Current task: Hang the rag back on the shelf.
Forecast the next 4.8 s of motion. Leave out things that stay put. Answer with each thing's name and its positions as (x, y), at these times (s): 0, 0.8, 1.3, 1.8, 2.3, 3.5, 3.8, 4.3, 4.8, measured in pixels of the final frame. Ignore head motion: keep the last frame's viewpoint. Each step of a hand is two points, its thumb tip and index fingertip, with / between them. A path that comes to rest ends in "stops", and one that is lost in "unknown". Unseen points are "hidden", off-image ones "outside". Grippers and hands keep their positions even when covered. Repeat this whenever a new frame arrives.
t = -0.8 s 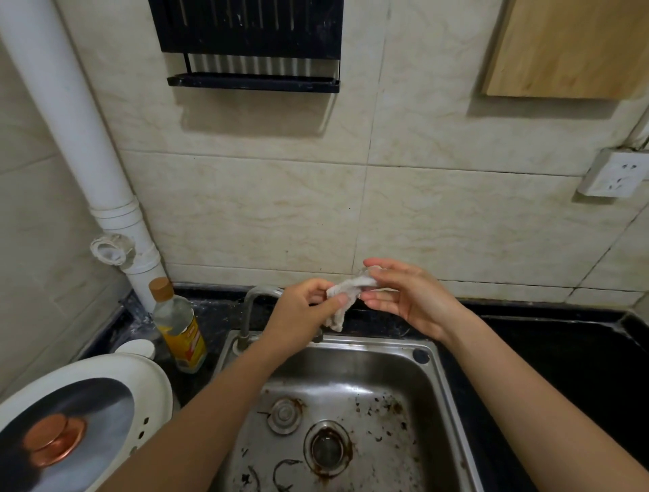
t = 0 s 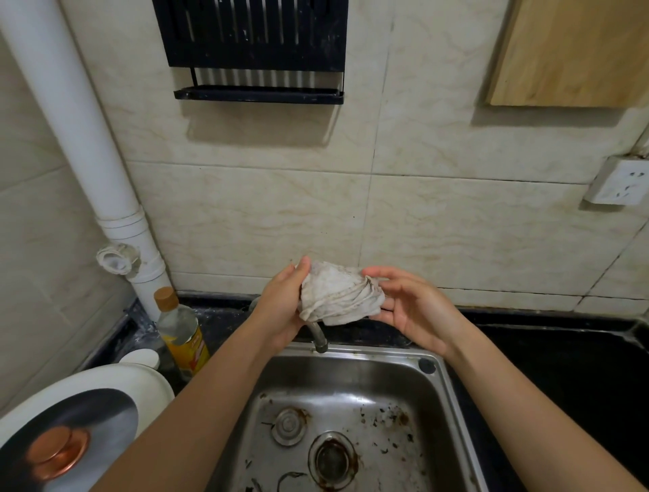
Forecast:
stained white rag: (340, 294) (341, 272) (298, 189) (272, 135) (279, 155) (303, 209) (299, 221) (273, 129) (265, 86)
left hand: (310, 259)/(324, 266) (336, 253)/(339, 243) (277, 153)/(279, 155) (214, 93)/(228, 124) (221, 99)/(225, 109) (286, 199)/(299, 189) (283, 214)/(296, 205) (218, 99)/(213, 109) (231, 105)/(214, 85)
right hand: (376, 287)/(357, 272) (324, 230)/(328, 233) (333, 204)/(332, 210) (352, 117)/(359, 135) (354, 172)/(351, 176) (359, 152)/(348, 164) (343, 184)/(339, 192) (347, 101)/(339, 114) (315, 128)/(313, 83)

